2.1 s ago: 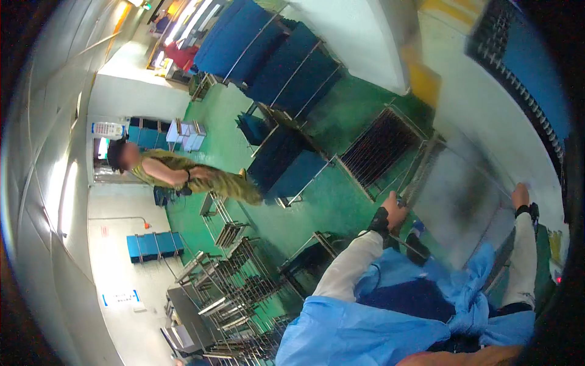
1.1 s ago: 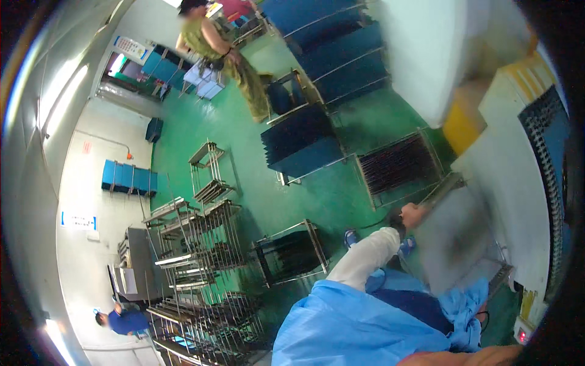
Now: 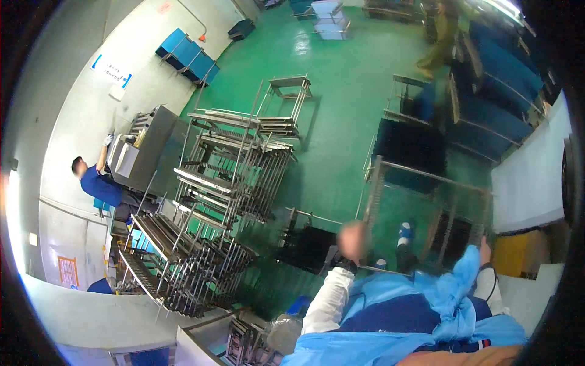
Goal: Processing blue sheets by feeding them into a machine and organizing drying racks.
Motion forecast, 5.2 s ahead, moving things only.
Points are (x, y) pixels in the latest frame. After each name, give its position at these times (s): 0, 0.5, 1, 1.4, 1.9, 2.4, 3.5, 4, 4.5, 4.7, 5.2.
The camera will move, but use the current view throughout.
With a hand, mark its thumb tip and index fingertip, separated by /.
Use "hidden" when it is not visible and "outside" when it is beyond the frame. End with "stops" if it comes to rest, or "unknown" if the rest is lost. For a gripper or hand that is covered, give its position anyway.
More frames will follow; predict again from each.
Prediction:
empty metal drying rack: (425, 220) (409, 176) (388, 146) (352, 117) (334, 82) (312, 60) (267, 83) (268, 87) (274, 87) (277, 86) (283, 77)
left hand: (355, 222)/(356, 227) (350, 186)/(352, 191) (327, 148)/(329, 153) (292, 122)/(294, 126) (281, 96)/(283, 97) (279, 90)/(283, 90) (265, 120)/(267, 118) (268, 123)/(270, 121) (275, 119)/(277, 126) (278, 117)/(281, 122) (279, 110)/(280, 112)
right hand: (483, 232)/(476, 242) (474, 173)/(471, 186) (454, 155)/(454, 166) (423, 123)/(420, 135) (384, 77)/(387, 87) (341, 39)/(346, 47) (283, 65)/(288, 68) (283, 71)/(287, 73) (290, 77)/(293, 79) (301, 82)/(304, 84) (319, 85)/(324, 89)

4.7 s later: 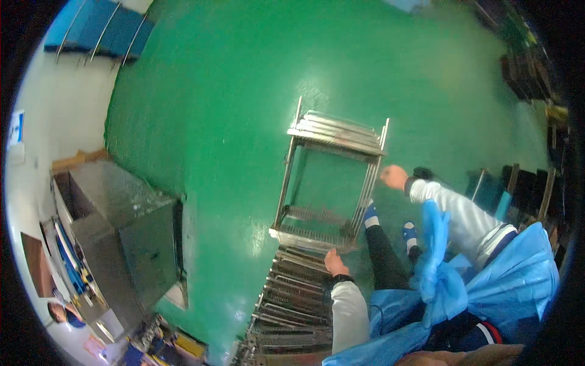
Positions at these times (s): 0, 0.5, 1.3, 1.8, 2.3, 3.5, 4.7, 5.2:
empty metal drying rack: (329, 185) (327, 171) stops
left hand: (330, 250)/(332, 250) (335, 240)/(335, 241) (418, 210)/(416, 206) (469, 205)/(462, 203) (468, 221)/(464, 217) (460, 293)/(458, 286) (455, 301)/(453, 295) (446, 312)/(444, 308)
right hand: (378, 176)/(380, 176) (419, 221)/(419, 220) (452, 283)/(448, 284) (427, 293)/(421, 294) (430, 303)/(427, 301) (400, 332)/(396, 331) (387, 333)/(385, 332) (371, 342)/(368, 341)

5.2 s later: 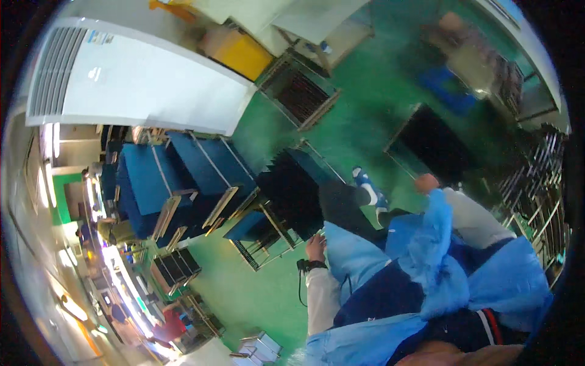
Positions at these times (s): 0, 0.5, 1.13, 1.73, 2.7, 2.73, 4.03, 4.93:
metal rack loaded with blue sheets: (154, 186) (154, 186) (154, 186) (154, 186) (154, 186) (154, 186) (151, 198) (155, 192)
left hand: (317, 235)/(319, 234) (305, 212)/(305, 213) (292, 198)/(295, 198) (298, 189)/(302, 188) (273, 188)/(276, 189) (267, 186)/(269, 187) (167, 251)/(169, 247) (191, 254)/(192, 254)
right hand: (416, 184)/(418, 183) (395, 166)/(398, 166) (331, 116)/(335, 119) (317, 91)/(321, 94) (305, 91)/(309, 91) (300, 84)/(303, 84) (133, 149)/(135, 146) (134, 135)/(140, 130)

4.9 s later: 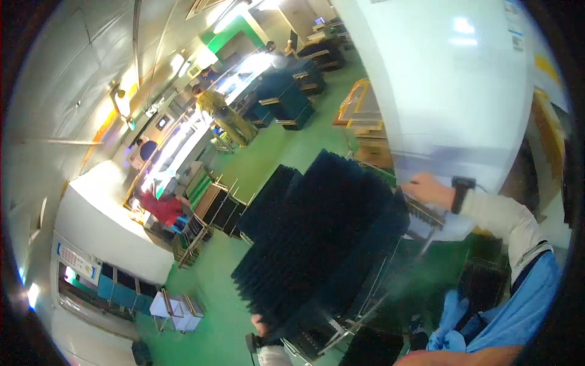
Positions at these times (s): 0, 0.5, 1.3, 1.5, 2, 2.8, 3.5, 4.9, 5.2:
metal rack loaded with blue sheets: (327, 249) (420, 301) hidden hidden hidden hidden hidden hidden hidden
left hand: (267, 309)/(268, 309) (301, 350)/(306, 350) (501, 321)/(499, 329) (509, 314)/(505, 322) (528, 287)/(526, 296) (537, 256)/(537, 262) (524, 293)/(521, 295) unknown
right hand: (403, 188)/(413, 196) (495, 253)/(496, 262) unknown

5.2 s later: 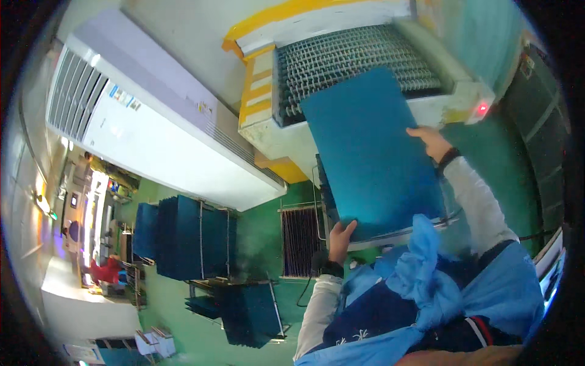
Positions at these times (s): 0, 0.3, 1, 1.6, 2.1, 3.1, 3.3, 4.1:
blue sheet: (373, 154) (374, 150) (383, 136) (362, 133) (359, 133) (369, 128) (373, 124) (290, 143)
blue sheet: hidden hidden hidden hidden hidden (324, 153) (332, 150) (375, 71)
left hand: (354, 222)/(354, 221) (350, 218)/(348, 216) (345, 190)/(346, 187) (338, 190)/(339, 187) (345, 203)/(343, 203) (344, 180)/(345, 181) (351, 168)/(352, 165) (295, 226)/(287, 213)
right hand: (410, 129)/(407, 131) (415, 131)/(407, 137) (438, 133)/(417, 138) (420, 128)/(401, 132) (416, 125)/(401, 131) (421, 131)/(409, 132) (428, 133)/(417, 133) (396, 100)/(397, 99)

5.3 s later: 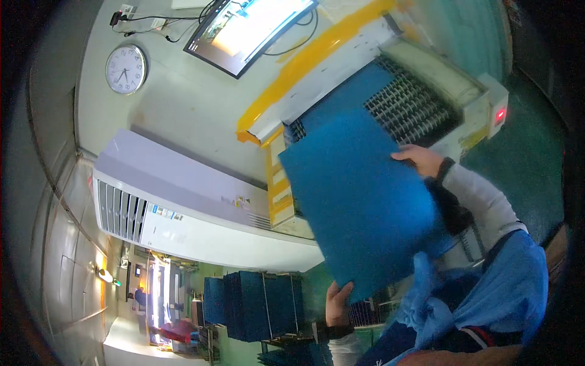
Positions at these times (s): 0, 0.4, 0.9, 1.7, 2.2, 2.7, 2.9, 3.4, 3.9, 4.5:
blue sheet: (362, 201) (384, 166) (387, 132) (351, 150) stops
left hand: (350, 285)/(348, 276) (338, 273)/(342, 266) (350, 284)/(354, 279) (384, 332)/(387, 332) (395, 340)/(398, 339) (387, 329)/(389, 328) (392, 340)/(395, 338) (393, 335)/(394, 334) (389, 339)/(392, 336) (390, 340)/(393, 338)
right hand: (395, 153)/(387, 156) (420, 142)/(416, 144) (411, 143)/(409, 147) (383, 194)/(384, 200) (401, 259)/(396, 253) (418, 257)/(412, 250) (424, 247)/(421, 237) (425, 245)/(422, 233) (423, 244)/(421, 230) (420, 248)/(419, 234)

